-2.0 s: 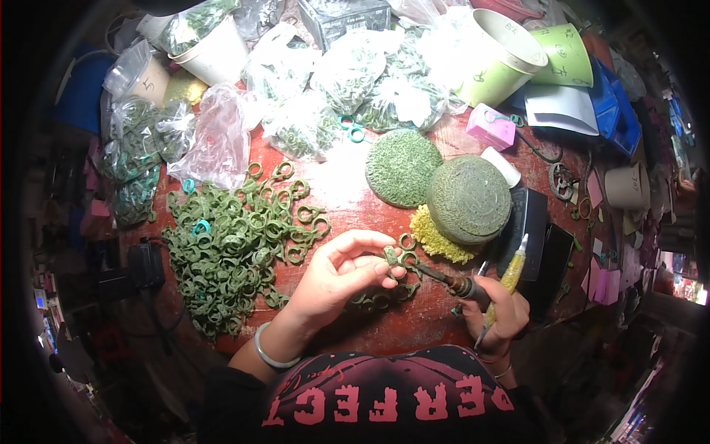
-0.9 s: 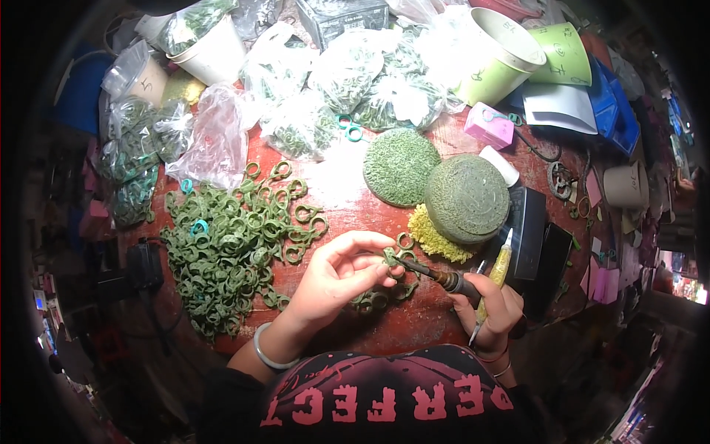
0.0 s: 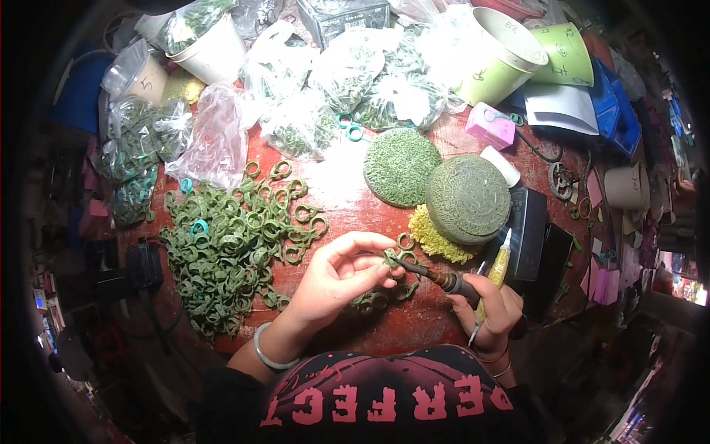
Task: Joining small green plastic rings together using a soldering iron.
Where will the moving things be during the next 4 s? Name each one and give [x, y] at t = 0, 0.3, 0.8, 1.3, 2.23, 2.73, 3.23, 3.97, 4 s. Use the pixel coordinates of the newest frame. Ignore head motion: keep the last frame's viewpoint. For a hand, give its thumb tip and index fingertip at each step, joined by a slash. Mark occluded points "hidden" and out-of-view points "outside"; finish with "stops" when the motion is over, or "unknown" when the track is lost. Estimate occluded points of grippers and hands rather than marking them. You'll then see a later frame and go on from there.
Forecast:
soldering iron: [450, 282] [463, 280] [452, 287] [452, 284] [474, 274] [455, 281] [450, 282] [452, 282] [456, 281]
yellow-handled craft knife: [498, 270] [513, 274] [505, 276] [502, 272] [522, 276] [506, 270] [500, 269] [502, 269] [506, 270]
left hand: [382, 268]/[389, 242] [381, 271]/[387, 244] [384, 277]/[387, 245] [384, 278]/[388, 242] [384, 273]/[381, 263] [379, 271]/[381, 257] [379, 273]/[383, 259] stops
right hand: [449, 294]/[469, 278] [463, 291]/[483, 276] [453, 300]/[474, 283] [453, 296]/[473, 278] [471, 289]/[493, 275] [454, 295]/[475, 277] stops

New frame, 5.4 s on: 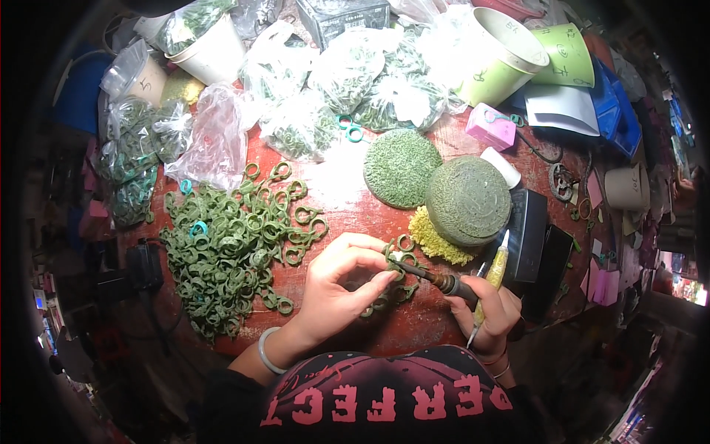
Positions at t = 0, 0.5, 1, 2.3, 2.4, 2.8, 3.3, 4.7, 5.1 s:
soldering iron: [448, 284] [447, 283] [475, 279] [449, 285] [449, 285] [475, 281] [461, 291] [451, 283] [451, 283]
yellow-handled craft knife: [496, 271] [497, 271] [523, 277] [498, 270] [497, 270] [524, 277] [515, 279] [501, 270] [501, 270]
right hand: [448, 295]/[467, 280] [447, 297]/[466, 280] [471, 294]/[493, 278] [450, 298]/[470, 280] [449, 297]/[469, 281] [471, 295]/[494, 279] [458, 304]/[480, 282] [451, 297]/[471, 279] [451, 295]/[471, 279]

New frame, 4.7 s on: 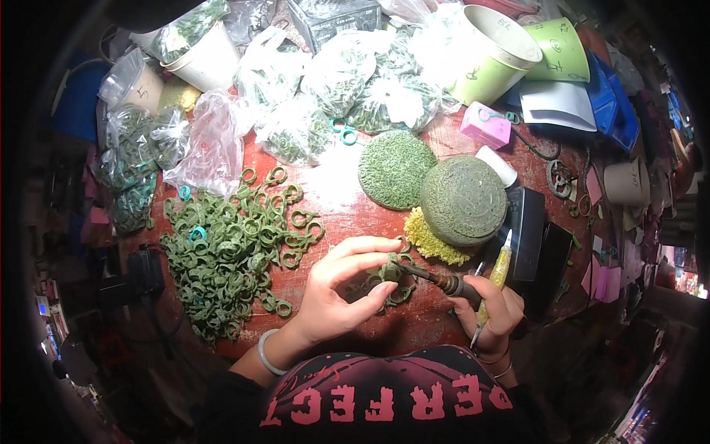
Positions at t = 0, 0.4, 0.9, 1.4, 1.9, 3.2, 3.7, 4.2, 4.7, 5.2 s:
soldering iron: [449, 283] [449, 283] [466, 283] [474, 272] [475, 270] [460, 277] [472, 279] [455, 282] [451, 283] [449, 284]
yellow-handled craft knife: [499, 270] [499, 270] [513, 272] [524, 273] [521, 272] [507, 268] [522, 274] [506, 269] [502, 270] [500, 270]
right hand: [449, 297]/[470, 279] [449, 295]/[469, 279] [459, 298]/[481, 279] [475, 288]/[496, 275] [477, 285]/[498, 274] [456, 290]/[477, 273] [469, 291]/[493, 274] [454, 294]/[475, 276] [450, 296]/[473, 277] [448, 296]/[469, 278]

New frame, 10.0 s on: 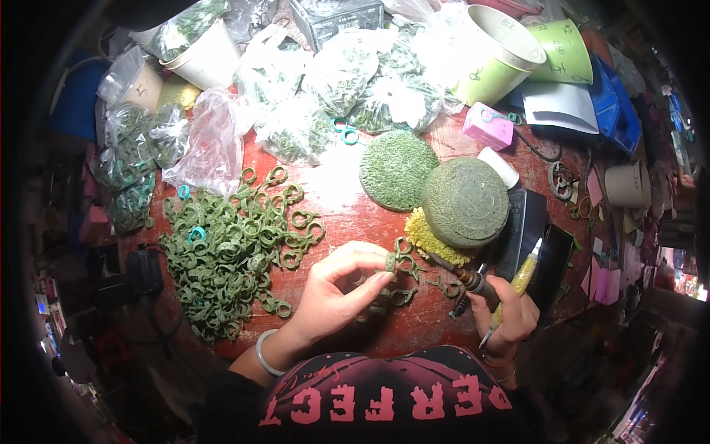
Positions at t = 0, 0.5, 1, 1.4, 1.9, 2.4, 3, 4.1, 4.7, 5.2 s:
soldering iron: [470, 279] [455, 289] [450, 287] [450, 287] [473, 277] [471, 276] [454, 289] [476, 284] [476, 275] [470, 288]
yellow-handled craft knife: [522, 276] [505, 275] [500, 273] [499, 273] [520, 277] [518, 276] [502, 273] [525, 280] [521, 278] [519, 281]
left hand: [385, 280]/[392, 268] [382, 277]/[389, 268] [386, 281]/[387, 271] [386, 281]/[391, 270] [385, 281]/[393, 269] [385, 281]/[393, 263] [385, 280]/[395, 264] [384, 283]/[391, 269] [385, 280]/[393, 267] [387, 282]/[388, 250]
right hand: [467, 293]/[491, 277] [453, 302]/[474, 284] [451, 300]/[471, 282] [449, 301]/[469, 283] [470, 293]/[492, 277] [470, 291]/[492, 275] [451, 301]/[472, 283] [474, 296]/[496, 281] [475, 290]/[496, 277] [465, 301]/[489, 283]

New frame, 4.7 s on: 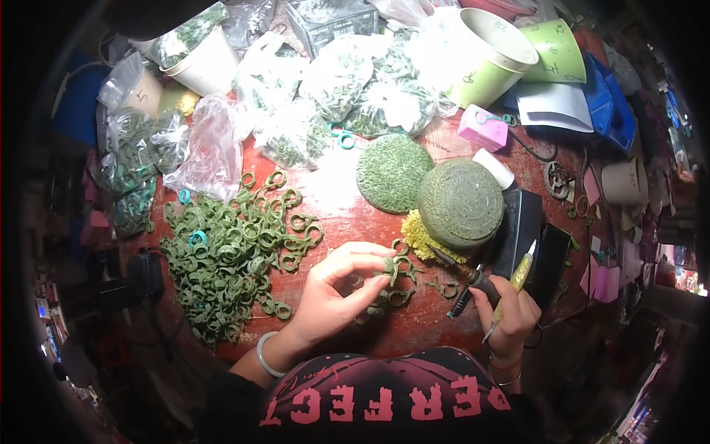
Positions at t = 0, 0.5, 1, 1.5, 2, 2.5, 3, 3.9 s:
soldering iron: [473, 275] [467, 288] [449, 292] [448, 292] [457, 291] [454, 292] [469, 273] [469, 274]
yellow-handled craft knife: [518, 277] [515, 280] [497, 276] [495, 275] [507, 276] [503, 275] [515, 274] [514, 274]
left hand: [382, 281]/[390, 268] [385, 283]/[385, 251] [382, 287]/[387, 259] [383, 286]/[389, 258] [382, 285]/[388, 258] [382, 285]/[388, 259] [383, 288]/[386, 260] [376, 306]/[380, 288]
right hand: [473, 290]/[492, 277] [462, 301]/[486, 282] [447, 305]/[468, 287] [446, 304]/[467, 286] [456, 301]/[478, 284] [451, 303]/[472, 285] [467, 288]/[489, 274] [466, 287]/[488, 273]

